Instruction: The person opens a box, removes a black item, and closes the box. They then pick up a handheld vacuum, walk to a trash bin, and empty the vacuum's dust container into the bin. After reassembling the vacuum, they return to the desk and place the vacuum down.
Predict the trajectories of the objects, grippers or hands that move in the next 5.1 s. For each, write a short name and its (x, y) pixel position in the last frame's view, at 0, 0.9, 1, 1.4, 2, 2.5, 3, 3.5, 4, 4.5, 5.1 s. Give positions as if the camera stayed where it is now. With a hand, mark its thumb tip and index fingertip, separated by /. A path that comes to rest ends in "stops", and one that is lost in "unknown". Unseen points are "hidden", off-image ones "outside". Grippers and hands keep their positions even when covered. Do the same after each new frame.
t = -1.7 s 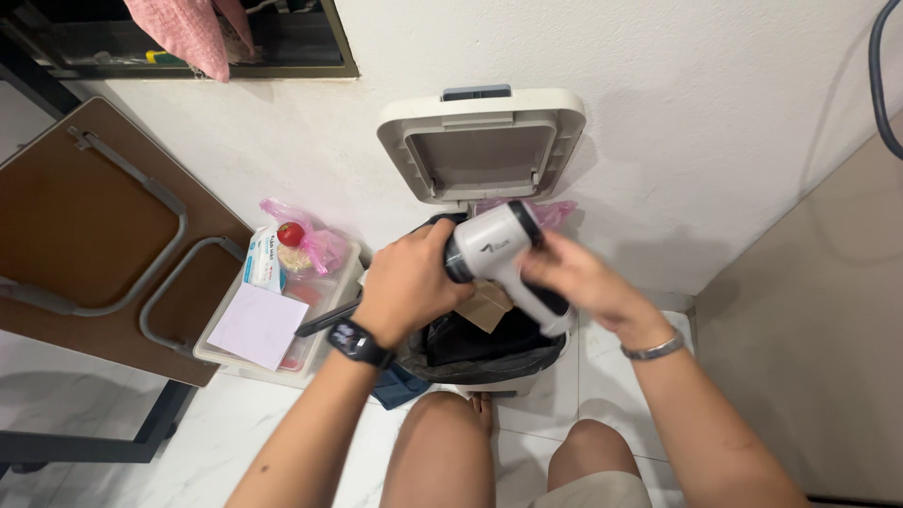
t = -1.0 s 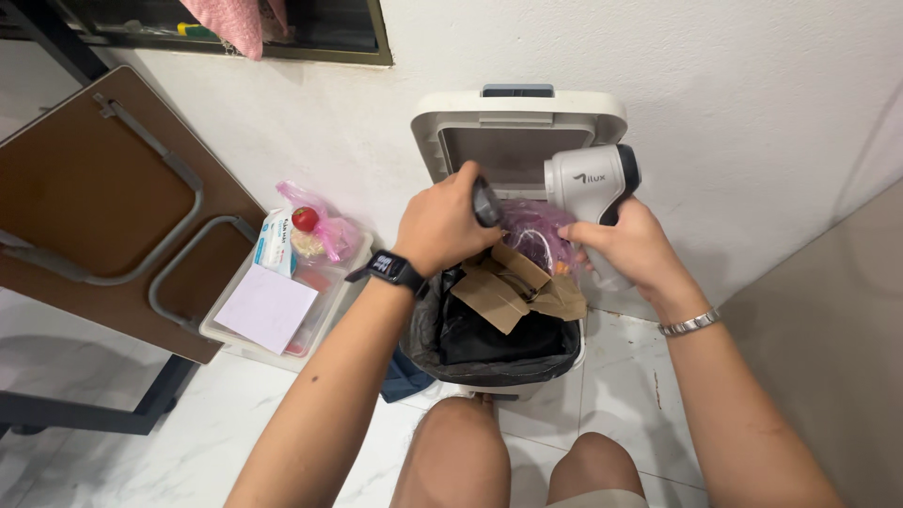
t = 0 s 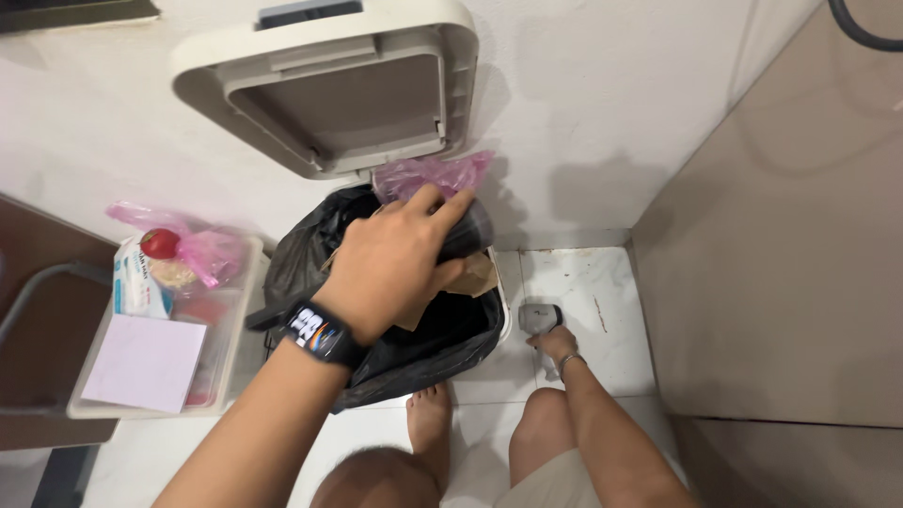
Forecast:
grey handheld vacuum body: (542, 325) (539, 348) stops
black dust cup with nozzle: (454, 237) (366, 252) (358, 247) (343, 253) (342, 276) (348, 263) (341, 268) (334, 269) (331, 266) stops
white-rimmed vacuum filter: hidden (419, 226) (412, 226) (396, 230) (419, 241) (424, 246) (420, 237) (421, 236) (421, 240) (424, 250) (436, 272)
left hand: (461, 271)/(465, 192) (400, 281)/(368, 204) (395, 276)/(364, 202) (378, 282)/(351, 211) (366, 305)/(349, 239) (358, 302)/(344, 237) (384, 294)/(371, 229) (372, 288)/(371, 227) (367, 278)/(367, 227) (352, 257)/(361, 225) (352, 267)/(365, 231)
right hand: (527, 339)/(541, 338) (433, 226)/(421, 208) (423, 224)/(413, 208) (410, 236)/(391, 228) (434, 234)/(428, 230) (436, 244)/(436, 239) (436, 244)/(426, 237) (437, 252)/(432, 231) (444, 254)/(430, 237) (457, 261)/(436, 249) (459, 286)/(443, 270)

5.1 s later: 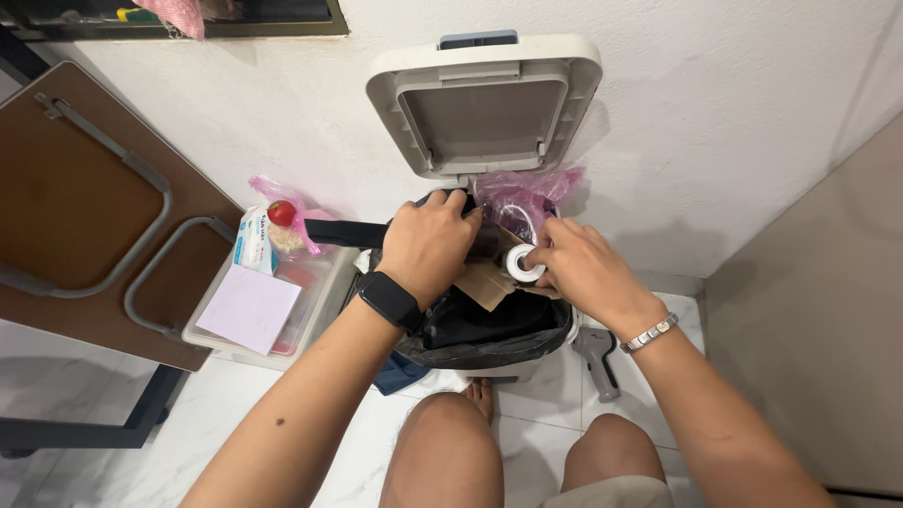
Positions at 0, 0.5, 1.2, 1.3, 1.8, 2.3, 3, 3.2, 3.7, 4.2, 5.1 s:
black dust cup with nozzle: (432, 240) (434, 246) (441, 240) (440, 240) (426, 229) (425, 237) (416, 237) (415, 244) (421, 266) (414, 261) (422, 261)
white-rimmed vacuum filter: (522, 262) (519, 255) (517, 241) (515, 239) (505, 244) (509, 230) (514, 222) (506, 229) (494, 230) (502, 231) (499, 221)
left hand: (454, 244)/(470, 216) (461, 260)/(475, 220) (463, 265)/(477, 213) (464, 263)/(478, 212) (455, 249)/(466, 201) (453, 263)/(467, 211) (445, 259)/(456, 201) (438, 259)/(453, 202) (454, 251)/(460, 207) (444, 255)/(448, 211) (460, 264)/(462, 210)
right hand: (540, 278)/(529, 261) (526, 281)/(525, 258) (524, 262)/(525, 246) (522, 260)/(521, 241) (518, 268)/(519, 245) (525, 255)/(518, 237) (530, 241)/(535, 224) (512, 230)/(525, 239) (484, 217)/(514, 244) (496, 213)/(526, 241) (496, 242)/(503, 232)

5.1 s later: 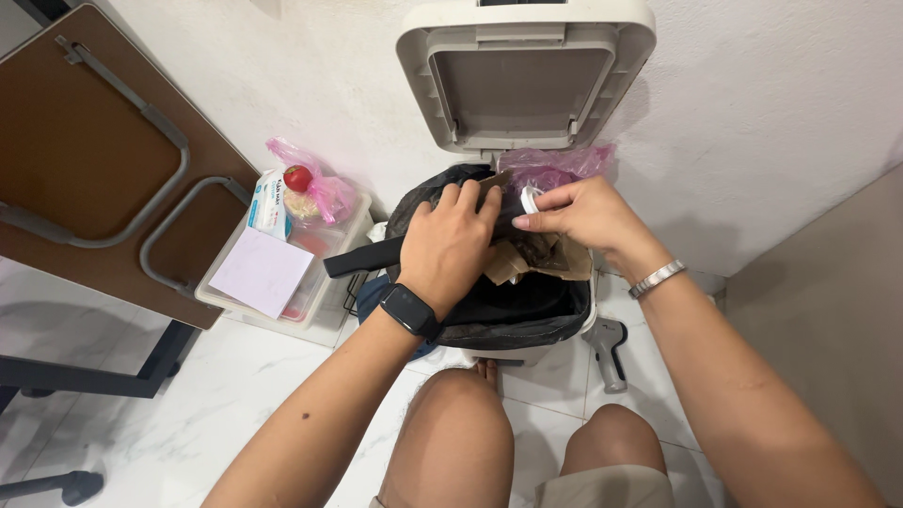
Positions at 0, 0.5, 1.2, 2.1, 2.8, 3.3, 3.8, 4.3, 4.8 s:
black dust cup with nozzle: (444, 237) (441, 235) (440, 236) (451, 226) (435, 217) (435, 232) (432, 242) (434, 242) (424, 237)
white-rimmed vacuum filter: (526, 202) (532, 202) (533, 203) (537, 190) (536, 196) (513, 199) (506, 189) (507, 189) (492, 188)
left hand: (483, 243)/(491, 187) (473, 236)/(481, 188) (468, 221)/(478, 185) (482, 214)/(490, 181) (462, 238)/(451, 186) (458, 252)/(490, 208) (449, 271)/(488, 211) (448, 267)/(487, 211) (441, 261)/(472, 210)
right hand: (522, 224)/(529, 213) (528, 200)/(540, 209) (525, 201)/(550, 212) (532, 211)/(553, 200) (543, 209)/(547, 190) (528, 196)/(519, 184) (530, 204)/(524, 162) (523, 216)/(524, 206) (532, 239)/(535, 218)

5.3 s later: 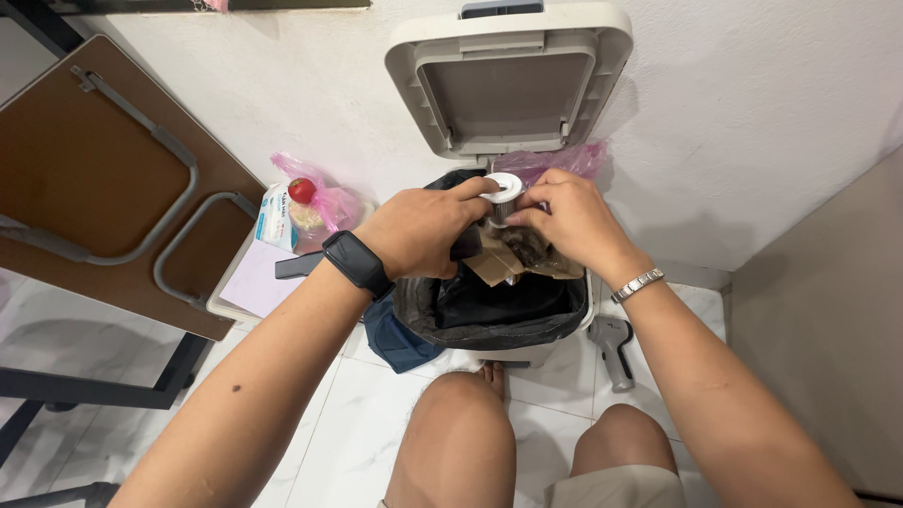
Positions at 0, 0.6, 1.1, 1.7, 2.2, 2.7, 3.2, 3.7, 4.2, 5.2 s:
black dust cup with nozzle: (432, 247) (427, 248) (433, 251) (430, 250) (438, 258) (433, 254) (451, 259) (461, 261) (460, 254) (450, 251)
white-rimmed vacuum filter: (501, 196) (489, 196) (493, 200) (491, 200) (495, 201) (488, 199) (501, 208) (495, 210) (507, 216) (495, 202)
left hand: (448, 275)/(484, 214) (443, 269)/(474, 215) (450, 276)/(479, 221) (444, 274)/(476, 220) (454, 281)/(483, 226) (451, 277)/(479, 220) (460, 284)/(487, 235) (468, 289)/(491, 236) (470, 286)/(495, 235) (459, 281)/(484, 221)
right hand: (512, 220)/(520, 209) (528, 218)/(531, 213) (509, 217)/(514, 213) (517, 216)/(518, 206) (507, 218)/(515, 216) (522, 225)/(529, 222) (505, 233)/(504, 192) (515, 227)/(509, 189) (508, 236)/(509, 199) (530, 215)/(533, 213)

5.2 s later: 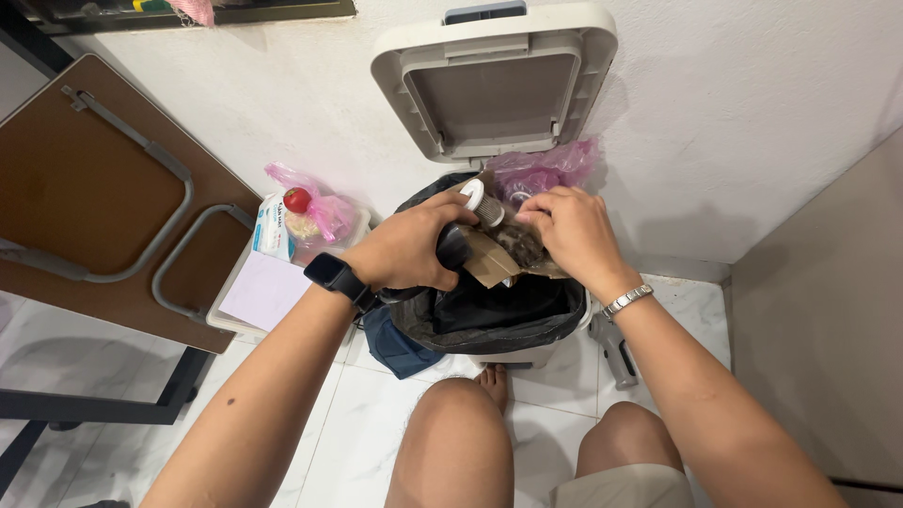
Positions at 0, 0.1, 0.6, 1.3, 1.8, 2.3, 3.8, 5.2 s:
black dust cup with nozzle: (440, 254) (440, 255) (444, 259) (436, 256) (438, 260) (440, 254) (436, 259) (398, 271)
white-rimmed vacuum filter: (483, 203) (484, 203) (486, 203) (481, 202) (484, 205) (488, 207) (480, 202) (462, 191)
left hand: (451, 284)/(473, 222) (450, 284)/(473, 223) (451, 288)/(481, 229) (442, 283)/(473, 226) (444, 282)/(476, 228) (459, 279)/(482, 213) (464, 274)/(474, 199) (428, 286)/(459, 211)
right hand: (519, 214)/(523, 212) (518, 217)/(521, 210) (508, 213)/(512, 211) (501, 225)/(507, 209) (510, 217)/(514, 214) (489, 236)/(505, 197) (505, 202)/(509, 199) (535, 215)/(522, 200)

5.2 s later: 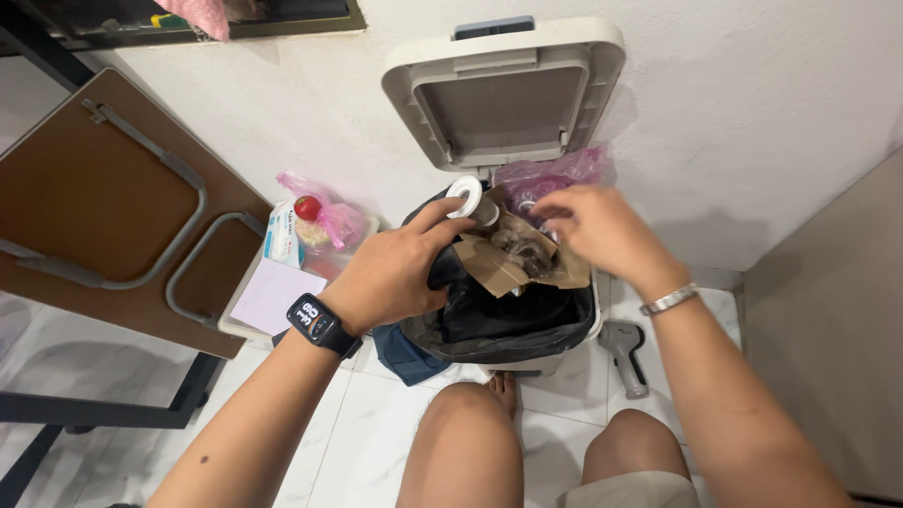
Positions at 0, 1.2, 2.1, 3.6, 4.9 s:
black dust cup with nozzle: (409, 282) (426, 289) (422, 291) (447, 268) (451, 251)
white-rimmed vacuum filter: (473, 203) (473, 222) (469, 222) (500, 213) (485, 212)
pink plastic bag: (547, 179) (541, 196) (551, 185) (543, 205) (553, 176)
left hand: (438, 297)/(470, 223) (437, 306)/(470, 243) (438, 306)/(466, 243) (462, 296)/(492, 233) (464, 275)/(437, 154)
right hand: (546, 226)/(532, 211) (558, 184)/(566, 171) (524, 244)/(510, 244) (541, 212)/(525, 185) (502, 218)/(515, 204)

